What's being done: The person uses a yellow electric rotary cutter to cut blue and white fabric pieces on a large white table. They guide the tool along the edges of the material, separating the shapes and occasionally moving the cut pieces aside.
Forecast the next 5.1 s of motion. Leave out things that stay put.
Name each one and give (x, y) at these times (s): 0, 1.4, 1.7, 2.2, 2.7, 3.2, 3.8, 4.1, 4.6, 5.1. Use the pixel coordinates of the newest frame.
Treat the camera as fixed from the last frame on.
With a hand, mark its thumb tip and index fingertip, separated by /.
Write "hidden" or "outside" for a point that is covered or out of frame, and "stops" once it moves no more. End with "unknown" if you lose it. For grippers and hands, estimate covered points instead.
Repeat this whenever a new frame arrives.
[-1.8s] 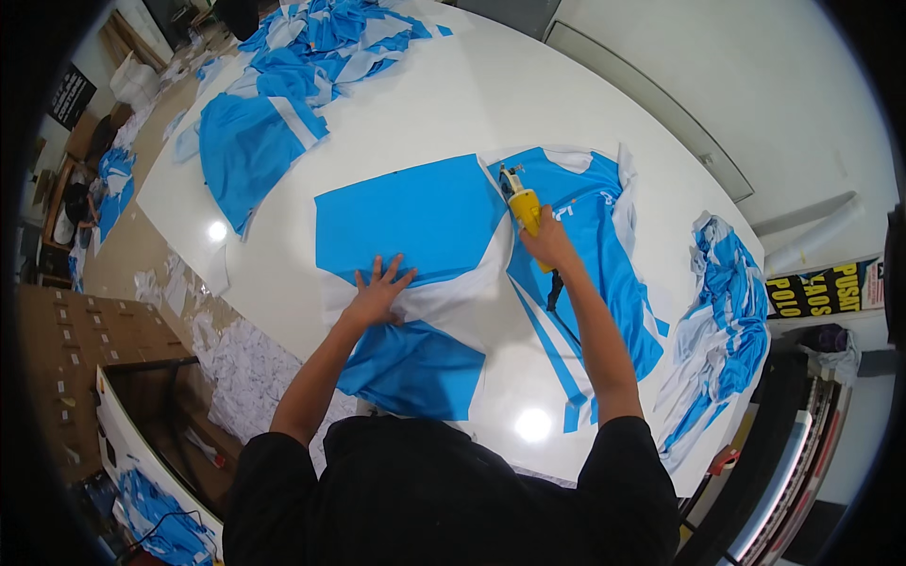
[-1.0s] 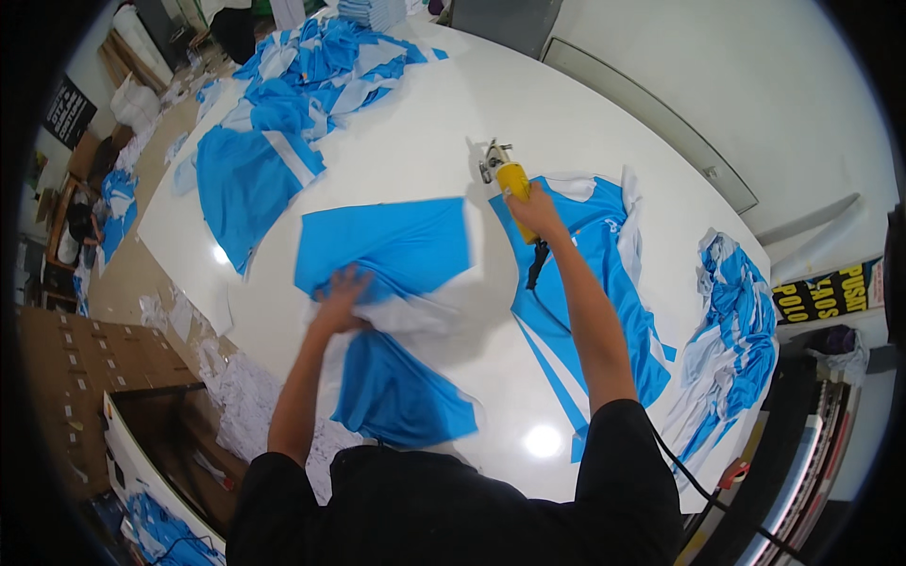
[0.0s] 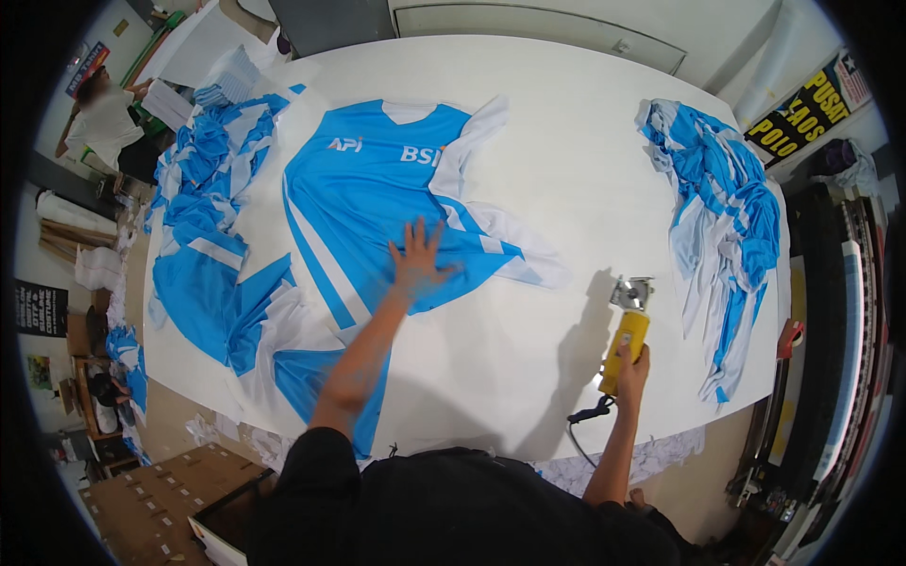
yellow electric rotary cutter: (628, 333) (639, 327) (621, 322) (543, 410) (503, 436) (499, 418) (492, 340) (488, 296) (484, 236) (478, 186)
blue jersey front panel with BSI logo: (389, 205) (418, 211) (415, 174) (390, 239) (387, 252) (382, 254) (386, 248) stops
left hand: (456, 266)/(437, 224) (393, 131)/(370, 118) (501, 237)/(469, 199) (419, 366)/(398, 303) (420, 381)/(406, 312) stops
right hand: (624, 341)/(627, 343) (634, 336)/(635, 332) (613, 338)/(619, 331) (541, 438)/(564, 417) (493, 459)/(516, 448) (489, 439)/(513, 429) (485, 366)/(510, 354) (483, 321)/(506, 312) (476, 258)/(503, 249) (470, 207)/(496, 198)

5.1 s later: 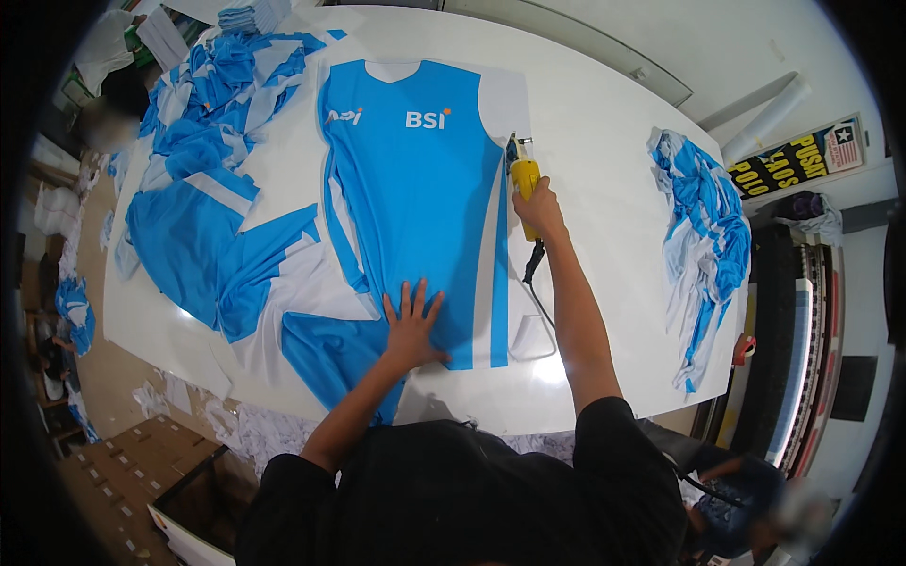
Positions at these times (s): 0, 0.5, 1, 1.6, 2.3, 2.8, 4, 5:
yellow electric rotary cutter: (525, 175) (528, 162) (544, 246) (529, 224) (513, 204) (511, 181) (566, 166) (491, 393)
blue jersey front panel with BSI logo: (419, 212) (413, 223) (406, 249) (408, 250) (410, 248) (412, 244) (402, 234) (368, 299)
white fabric offcut: hidden hidden (522, 289) (522, 289) (522, 289) (522, 289) (526, 180) (548, 376)
left hand: (446, 362)/(440, 293) (421, 373)/(424, 311) (417, 378)/(398, 319) (411, 386)/(394, 320) (422, 379)/(402, 321) (427, 377)/(414, 327) (423, 326)/(408, 267) (352, 366)/(360, 296)
right hand: (516, 193)/(538, 189) (524, 181)/(546, 174) (551, 270)/(564, 251) (539, 251)/(549, 231) (512, 228)/(533, 216) (501, 196)/(529, 191) (554, 167)/(574, 181) (482, 415)/(504, 405)

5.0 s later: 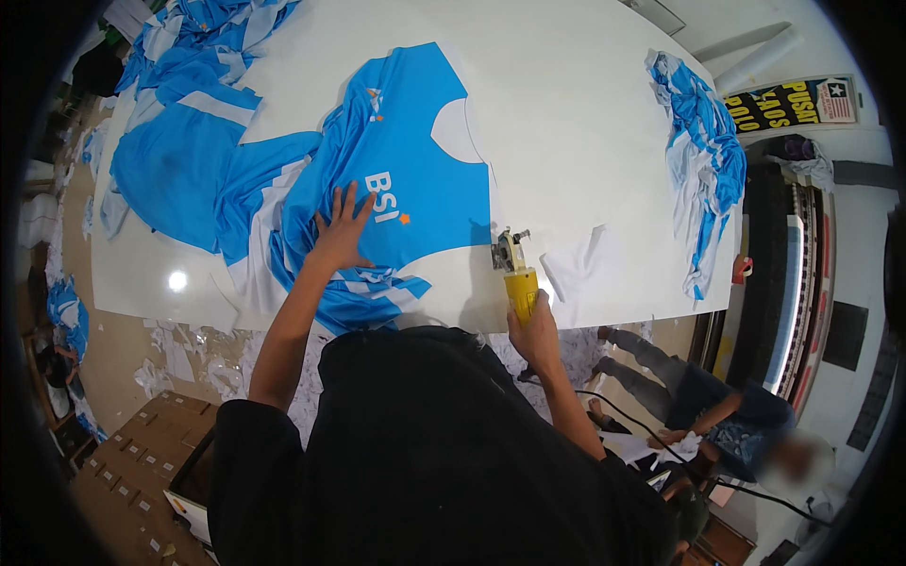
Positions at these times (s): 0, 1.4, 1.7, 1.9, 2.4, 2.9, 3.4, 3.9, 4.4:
yellow electric rotary cutter: (520, 284) (512, 174) (517, 238) (515, 246) (502, 231) (489, 217) (483, 179) (488, 150) (497, 163)
blue jersey front panel with BSI logo: (382, 198) (381, 196) (364, 209) stops
left hand: (368, 273)/(374, 195) (358, 272)/(368, 202) (367, 254)/(354, 197) (395, 266)/(379, 201) unknown
right hand: (513, 308)/(533, 297) (508, 200)/(530, 192) (518, 263)/(536, 242) (516, 271)/(535, 250) (505, 257)/(523, 235) (486, 242)/(507, 227) (474, 199)/(499, 194) (473, 167)/(502, 165) (488, 184)/(513, 176)

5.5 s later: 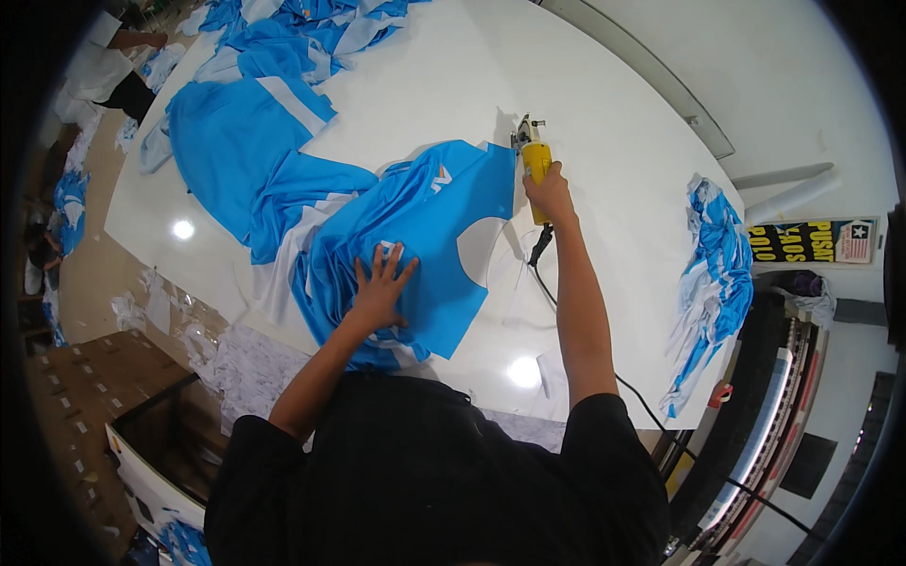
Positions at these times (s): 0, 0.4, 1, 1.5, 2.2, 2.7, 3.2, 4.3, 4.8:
yellow electric rotary cutter: (535, 160) (598, 255) (638, 339) (608, 335) (578, 332) (584, 316) (586, 295) (579, 264) (577, 264)
blue jersey front panel with BSI logo: (403, 248) (402, 261) (538, 204) (554, 192) (549, 192) (548, 193) (549, 189) hidden (545, 188)
left hand: (401, 328)/(414, 263) (408, 245)/(393, 214) (571, 213)/(556, 188) (499, 261)/(521, 208) (469, 278)/(500, 220) stops
right hand: (526, 178)/(550, 175) (592, 264)/(597, 270) (632, 350)/(637, 346) (602, 352)/(613, 343) (569, 348)/(586, 341) (575, 334)/(592, 327) (582, 318)/(599, 302) (586, 289)/(596, 264) (584, 289)/(593, 264)

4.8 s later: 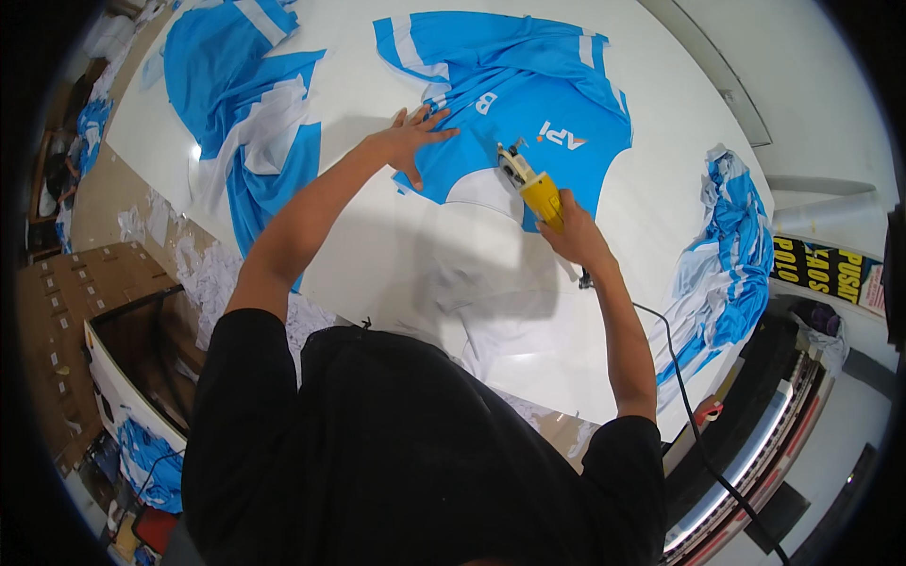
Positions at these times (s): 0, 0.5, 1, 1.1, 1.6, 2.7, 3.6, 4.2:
yellow electric rotary cutter: (538, 194) (486, 284) (459, 258) (461, 252) (458, 238) (490, 211) (467, 274) (487, 317)
blue jersey front panel with BSI logo: (510, 102) (521, 109) (530, 116) (530, 114) (529, 113) (526, 114) (527, 116) (485, 116)
left hand: (408, 191)/(456, 132) (419, 194)/(465, 135) (428, 197)/(471, 139) (429, 197)/(471, 139) (431, 200)/(473, 141) (437, 203)/(476, 147) (441, 192)/(457, 168) (436, 134)/(445, 108)
right hand: (543, 226)/(561, 198) (476, 310)/(504, 298) (441, 277)/(471, 277) (441, 273)/(471, 274) (434, 256)/(464, 263) (466, 211)/(493, 233) (454, 278)/(469, 293) (482, 319)/(487, 322)

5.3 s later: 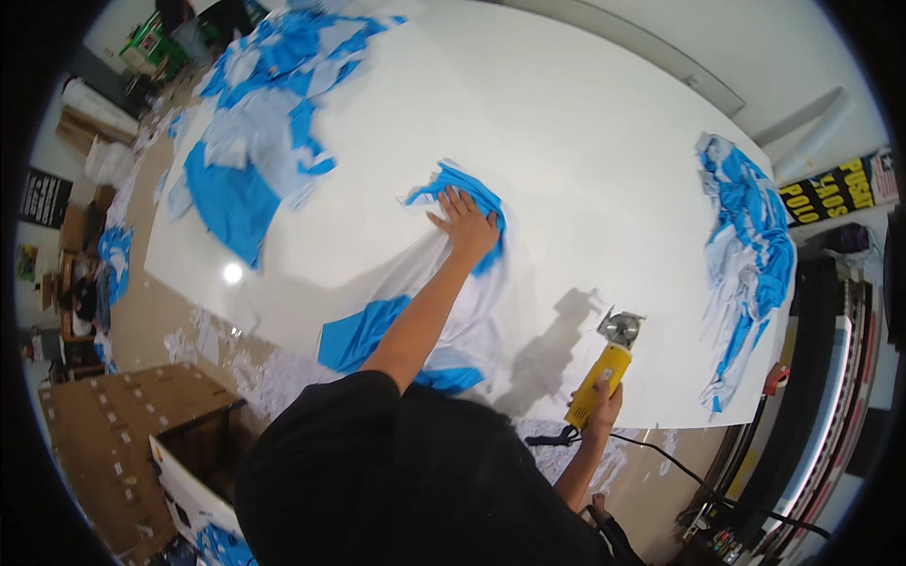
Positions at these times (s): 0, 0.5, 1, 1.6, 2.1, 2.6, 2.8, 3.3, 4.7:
yellow electric rotary cutter: (606, 368) (665, 364) (647, 360) (558, 343) (558, 359) (543, 366) (523, 370) (511, 327) (542, 248)
white fabric with two blue sleeve shapes: (446, 290) (599, 233) (550, 138) (513, 145) (463, 145) (470, 151) (465, 158) (461, 159) (454, 154)
white fabric offcut: (562, 354) (562, 354) (562, 354) (562, 354) (473, 352) hidden hidden hidden hidden
left hand: (491, 215)/(464, 192) (568, 206)/(548, 183) (585, 180)/(574, 139) (445, 256)/(442, 203) (471, 330)/(483, 308) (445, 282)/(444, 242) (431, 292)/(431, 250) (432, 296)/(437, 255) (433, 299)/(437, 257)
right hand: (603, 374)/(600, 375) (662, 368)/(658, 369) (640, 367)/(639, 368) (549, 367)/(569, 359) (550, 372)/(565, 371) (526, 386)/(550, 383) (507, 388)/(532, 386) (499, 349)/(524, 346) (527, 261)/(551, 266)

